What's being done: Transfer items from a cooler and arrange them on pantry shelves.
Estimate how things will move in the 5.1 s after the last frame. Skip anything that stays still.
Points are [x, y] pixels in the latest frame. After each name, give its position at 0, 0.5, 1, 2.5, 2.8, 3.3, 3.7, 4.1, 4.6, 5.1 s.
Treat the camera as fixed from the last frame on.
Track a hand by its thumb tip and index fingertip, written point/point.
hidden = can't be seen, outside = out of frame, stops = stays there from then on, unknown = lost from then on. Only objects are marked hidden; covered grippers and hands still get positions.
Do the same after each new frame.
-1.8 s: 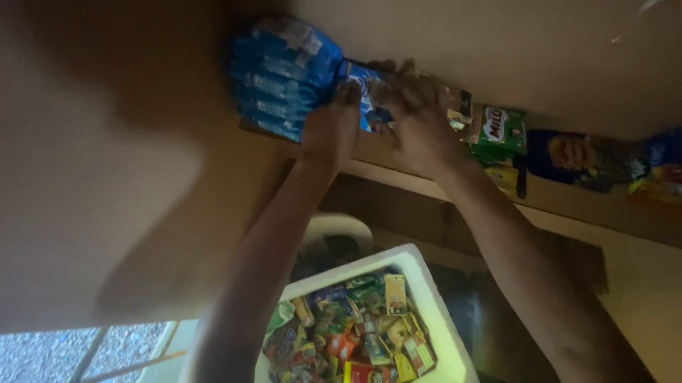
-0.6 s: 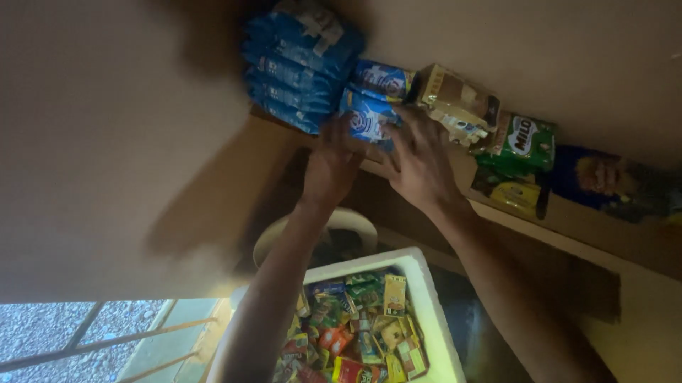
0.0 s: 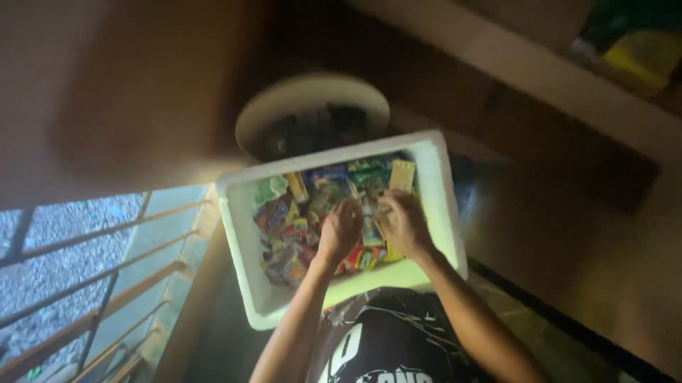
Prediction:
green twin sachet with red logos: [370, 173] [370, 173] [358, 176] hidden hidden hidden hidden outside outside outside
left hand: [360, 209]/[358, 204] [349, 226]/[345, 210] [349, 202]/[352, 204] unknown
right hand: [379, 217]/[380, 202] [361, 229]/[365, 215] [359, 199]/[367, 197] unknown

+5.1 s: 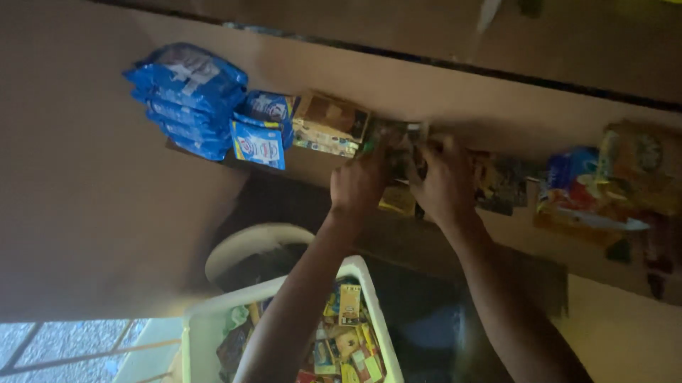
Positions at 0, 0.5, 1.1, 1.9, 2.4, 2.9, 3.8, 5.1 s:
orange kojic soap box: [290, 359] [290, 359] [290, 359] [277, 361] [276, 357] [201, 336] outside [452, 350]
left hand: [384, 169]/[383, 131] [383, 172]/[376, 151] [271, 378]/[267, 371] [285, 373]/[284, 364] [261, 366]/[257, 359] [158, 359]/[161, 312] outside [434, 360]/[423, 314]
right hand: [409, 165]/[420, 143] [401, 169]/[410, 149] [316, 373]/[317, 363] [293, 366]/[285, 347] [279, 361]/[289, 347] [226, 368]/[231, 324] outside outside/[484, 337]

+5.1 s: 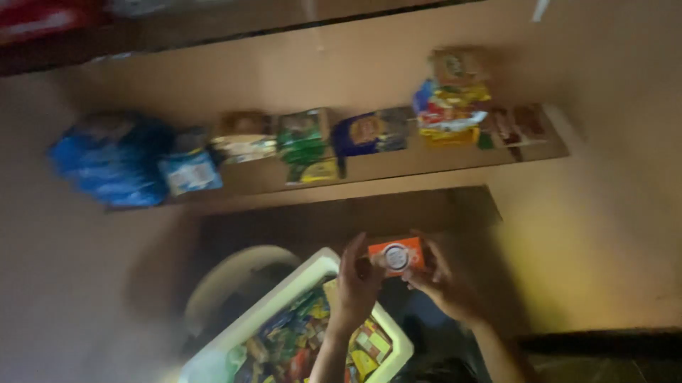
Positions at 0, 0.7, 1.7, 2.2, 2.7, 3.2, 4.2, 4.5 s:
orange kojic soap box: [396, 256] [537, 134] [517, 121] [519, 120] [510, 137] stops
orange kojic soap box: hidden hidden hidden hidden hidden [286, 375] [284, 364] [245, 319]
left hand: [381, 265]/[363, 238] [530, 144]/[525, 121] [526, 141]/[520, 103] [526, 158]/[514, 122] [356, 316]/[352, 302] outside [271, 368]/[267, 363] [234, 323]/[225, 307]
right hand: [409, 274]/[414, 234] [554, 152]/[580, 119] [533, 127]/[545, 119] [538, 140]/[571, 116] [358, 305]/[355, 297] outside/[309, 375] [286, 362]/[294, 358] [260, 331]/[259, 320]

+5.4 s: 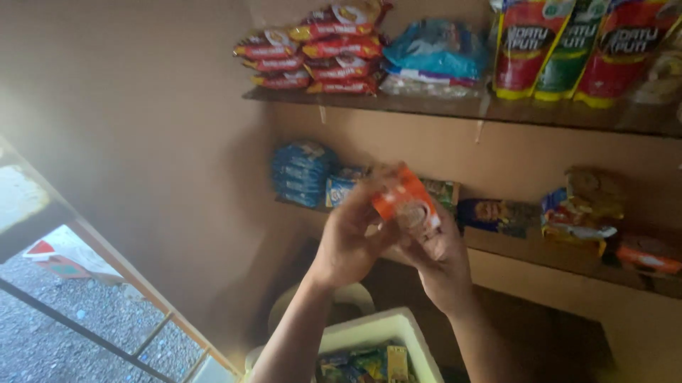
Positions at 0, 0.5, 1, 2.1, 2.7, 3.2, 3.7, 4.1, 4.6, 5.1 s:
orange kojic soap box: [407, 204] [406, 199] [442, 250] [681, 238] outside [664, 225] [662, 222] [668, 225] stops
left hand: [400, 222]/[398, 180] [401, 210]/[385, 179] [429, 257]/[417, 226] [667, 267]/[663, 229] [675, 259]/[649, 219] [655, 263]/[629, 224] [671, 258]/[648, 217] [631, 276]/[629, 247] outside outside
right hand: [402, 240]/[420, 193] [402, 245]/[434, 202] [466, 262]/[459, 255] outside outside [671, 241]/outside [671, 243]/[673, 242] [644, 263]/[650, 254] outside outside

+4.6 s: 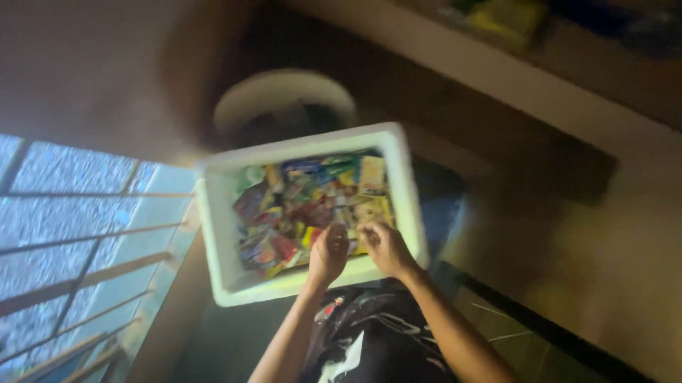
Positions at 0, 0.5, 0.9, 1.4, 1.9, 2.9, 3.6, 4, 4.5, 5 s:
orange kojic soap box: hidden hidden hidden [279, 191] [335, 175] hidden outside outside outside outside
left hand: [346, 235]/[345, 228] [288, 217]/[295, 212] [282, 209]/[283, 201] [284, 206]/[283, 200] [340, 196]/[326, 140] unknown
right hand: [360, 236]/[360, 228] [296, 214]/[296, 206] [286, 198]/[291, 192] [285, 190]/[301, 183] [369, 182]/[341, 191] unknown

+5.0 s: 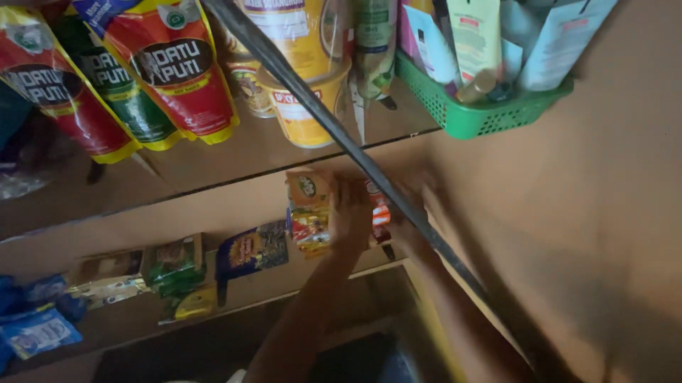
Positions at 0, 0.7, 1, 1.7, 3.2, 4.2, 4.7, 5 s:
orange kojic soap box: [377, 194] [380, 201] [350, 208] hidden hidden hidden hidden hidden
left hand: [363, 203]/[355, 181] [384, 212]/[371, 191] [336, 304]/[328, 287] outside outside outside outside outside
right hand: [383, 196]/[383, 190] [379, 211]/[384, 200] [350, 299]/[343, 285] outside outside outside outside outside

